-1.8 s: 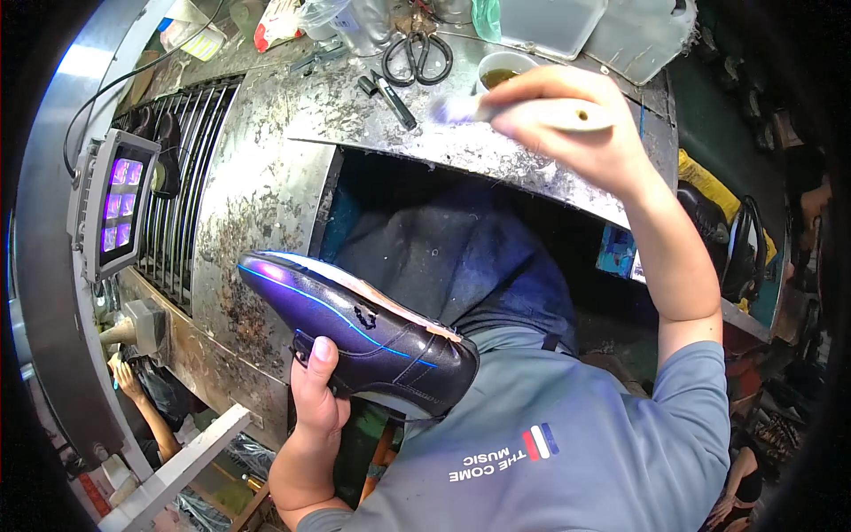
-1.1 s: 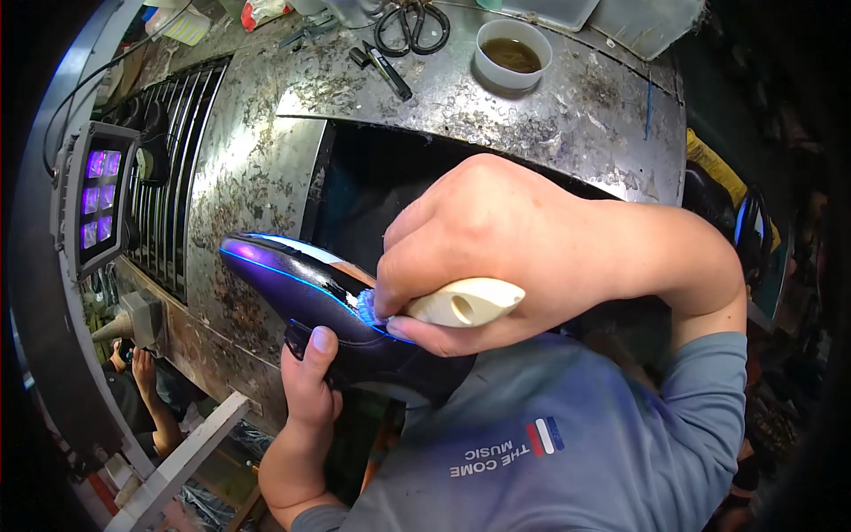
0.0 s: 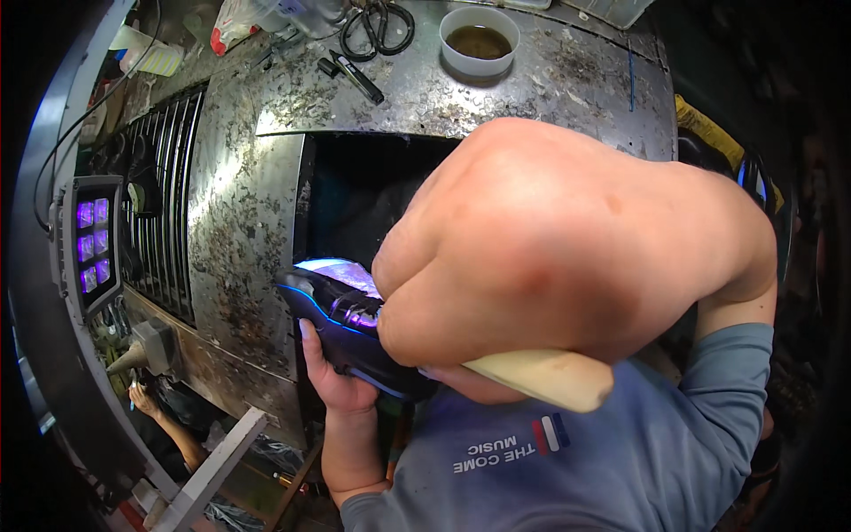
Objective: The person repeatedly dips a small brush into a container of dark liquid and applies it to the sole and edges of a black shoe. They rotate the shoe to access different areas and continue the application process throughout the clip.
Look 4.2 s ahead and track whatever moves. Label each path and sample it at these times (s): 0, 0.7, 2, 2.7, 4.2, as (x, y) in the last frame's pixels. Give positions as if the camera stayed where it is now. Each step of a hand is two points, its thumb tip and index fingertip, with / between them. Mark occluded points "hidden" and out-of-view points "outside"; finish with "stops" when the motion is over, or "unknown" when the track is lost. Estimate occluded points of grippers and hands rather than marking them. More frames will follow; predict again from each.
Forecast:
small brush with cream handle: (499, 366) (522, 40) (469, 137) (393, 326) (441, 306)
black leather shoe: (356, 330) (363, 324) (353, 318) (337, 364) (345, 369)
left hand: (297, 327)/(332, 288) (333, 318)/(398, 281) (362, 310)/(406, 278) (375, 316)/(378, 322) (406, 329)/(399, 355)
right hand: (470, 369)/(501, 325) (485, 58)/(472, 31) (441, 178)/(423, 146) (379, 339)/(380, 310) (423, 348)/(398, 338)

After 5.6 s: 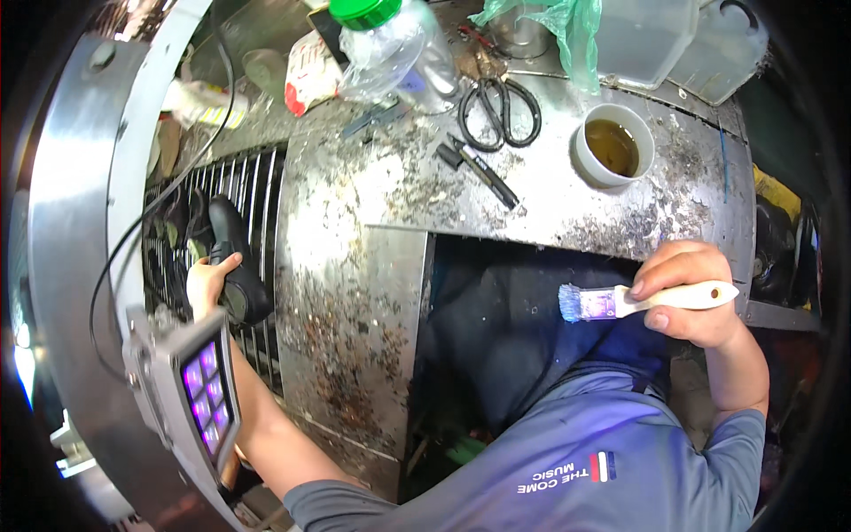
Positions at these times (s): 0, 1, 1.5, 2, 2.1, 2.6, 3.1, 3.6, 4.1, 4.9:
small brush with cream handle: (648, 299) (802, 228) (806, 221) hidden hidden (696, 262) (639, 133) (650, 148) (667, 137) (620, 422)
black leather shoe: hidden (824, 274) (822, 281) (820, 288) (797, 309) (544, 412) (504, 427) (474, 442) (537, 480) (512, 475)
left hand: (236, 259)/(210, 263) (337, 339)/(313, 325) (479, 375)/(464, 359) (614, 401)/(623, 357) (640, 423)/(666, 359) (546, 473)/(561, 401) (502, 467)/(505, 398) (513, 464)/(476, 431) (488, 468)/(484, 473) (481, 491)/(501, 495)
right hand: (648, 326)/(638, 295) (791, 226)/(797, 212) (802, 220)/(814, 215) unknown

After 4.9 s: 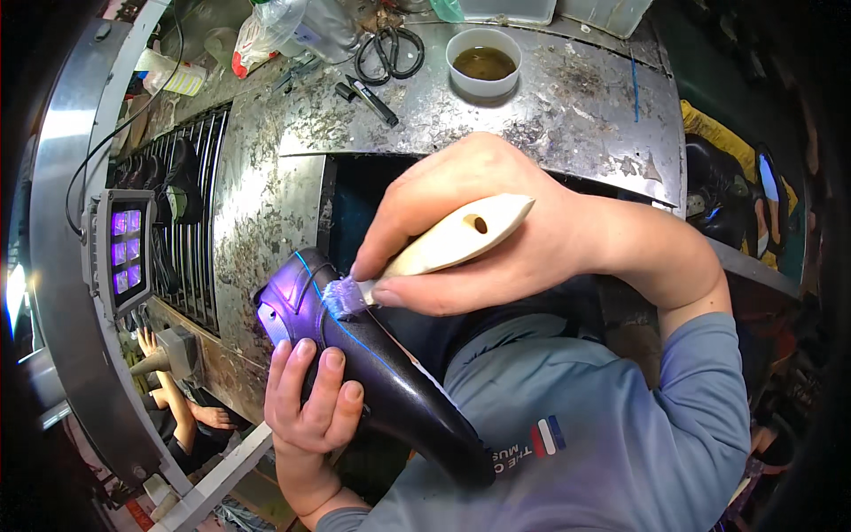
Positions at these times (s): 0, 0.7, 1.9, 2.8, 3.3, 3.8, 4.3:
small brush with cream handle: (428, 253) (454, 268) (516, 331) (436, 260) (405, 275) (410, 291) (419, 310)
black leather shoe: (372, 366) (368, 363) (360, 347) (362, 324) (360, 343) stops
left hand: (346, 386)/(353, 380) (337, 376)/(343, 370) (337, 339)/(293, 307) (402, 387)/(354, 337) (383, 387)/(367, 336) (351, 371)/(367, 319) (340, 358)/(357, 315)
right hand: (396, 294)/(385, 266) (417, 320)/(412, 308) (436, 363)/(422, 354) (342, 298)/(325, 283) (353, 306)/(342, 284) (374, 315)/(366, 303) (393, 339)/(392, 322)

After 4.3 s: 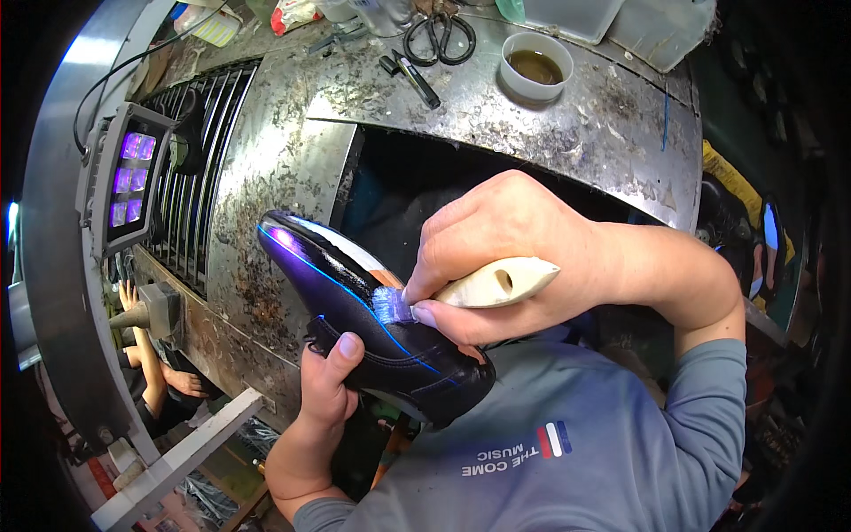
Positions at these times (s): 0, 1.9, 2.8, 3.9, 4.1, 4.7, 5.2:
small brush with cream handle: (465, 289) (598, 48) (441, 265) (494, 345) (510, 353) (546, 377) (623, 79)
black leather shoe: (376, 323) (359, 310) (367, 325) (359, 322) (358, 323) (371, 321) (377, 320)
left hand: (354, 334)/(371, 292) (339, 312)/(359, 281) (350, 332)/(366, 293) (311, 316)/(336, 284) (297, 316)/(333, 283) (302, 305)/(347, 268) (335, 304)/(393, 281)
right hand: (433, 316)/(434, 298) (597, 48)/(588, 36) (408, 290)/(399, 269) (472, 353)/(471, 331) (485, 349)/(491, 329) (519, 355)/(531, 340) (574, 99)/(565, 60)

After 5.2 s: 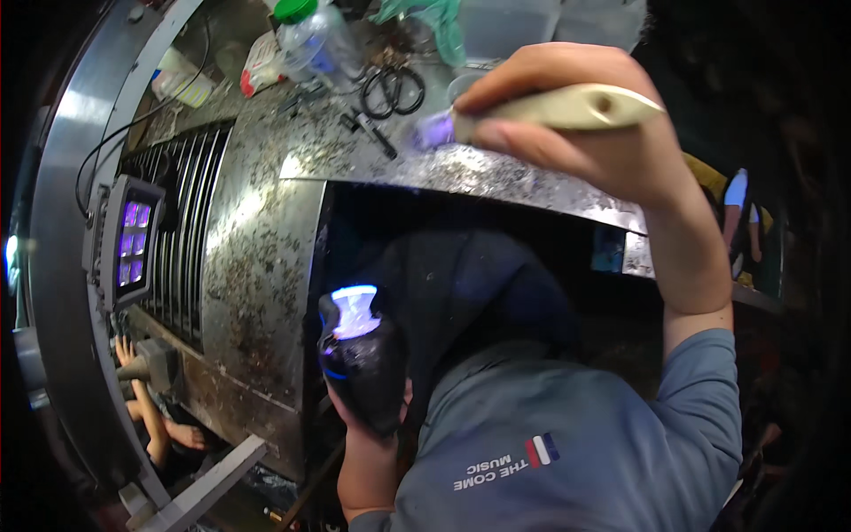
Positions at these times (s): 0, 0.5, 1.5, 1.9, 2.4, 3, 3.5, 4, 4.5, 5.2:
small brush with cream handle: (532, 114) (499, 89) (550, 65) (522, 92) (419, 339) (405, 361) (404, 352) (399, 351) (410, 342) (420, 266)
black leather shoe: (362, 359) (358, 358) (367, 345) (351, 363) (345, 391) (337, 406) (336, 411) (336, 413) (340, 410) (339, 393)
left hand: (322, 348)/(372, 323) (361, 353)/(400, 325) (338, 349)/(385, 307) (342, 360)/(393, 319) (361, 353)/(399, 328) (379, 351)/(415, 334) (387, 356)/(420, 346) (392, 361)/(419, 358) (387, 363)/(407, 364) (338, 372)/(399, 363)
right hand: (489, 144)/(479, 110) (488, 95)/(488, 83) (532, 68)/(527, 60) (516, 103)/(504, 87) (353, 367)/(327, 351) (364, 371)/(376, 345) (383, 375)/(386, 355) (379, 386)/(371, 374) (385, 372)/(374, 367) (403, 304)/(385, 282)

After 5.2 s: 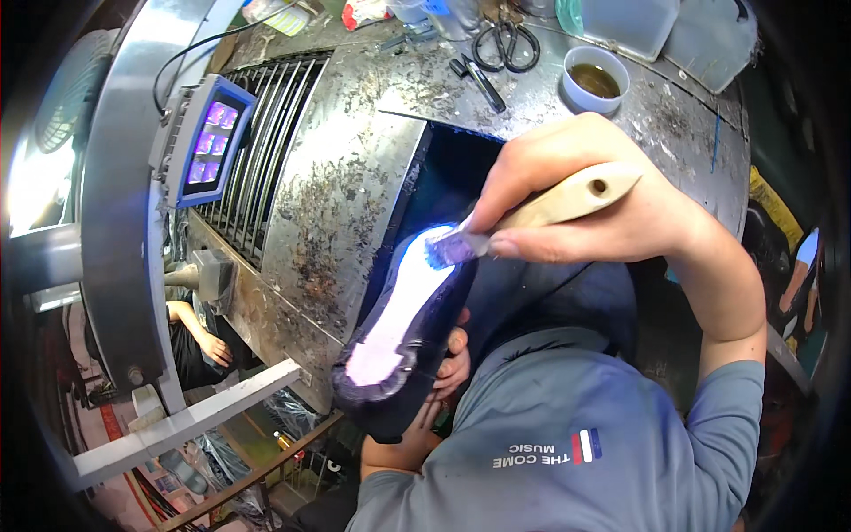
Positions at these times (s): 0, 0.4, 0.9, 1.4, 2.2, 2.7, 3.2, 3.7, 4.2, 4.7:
small brush with cream handle: (532, 215) (563, 200) (589, 207) (617, 196) (662, 178) (684, 223) hidden (823, 250) hidden (591, 173)
black leather shoe: (406, 332) (377, 315) (315, 258) (265, 217) (267, 148) (271, 109) (271, 109) hidden hidden hidden
black leather shoe: (802, 269) (802, 269) (802, 269) (802, 269) (802, 269) (802, 269) (802, 269) (798, 266) (806, 237) (517, 294)
left hand: (401, 313)/(469, 316) (364, 326)/(379, 299) (338, 285)/(304, 267) (276, 183)/(256, 176) (278, 166)/(266, 164) (300, 184)/(289, 168) (446, 279)/(440, 257) (484, 299)/(478, 281) (530, 287)/(529, 257) (508, 380)/(555, 289)
right hand: (506, 251)/(491, 224) (547, 231)/(531, 193) (589, 231)/(577, 203) (615, 214)/(612, 191) (653, 184)/(654, 173) (660, 233)/(667, 201) unknown

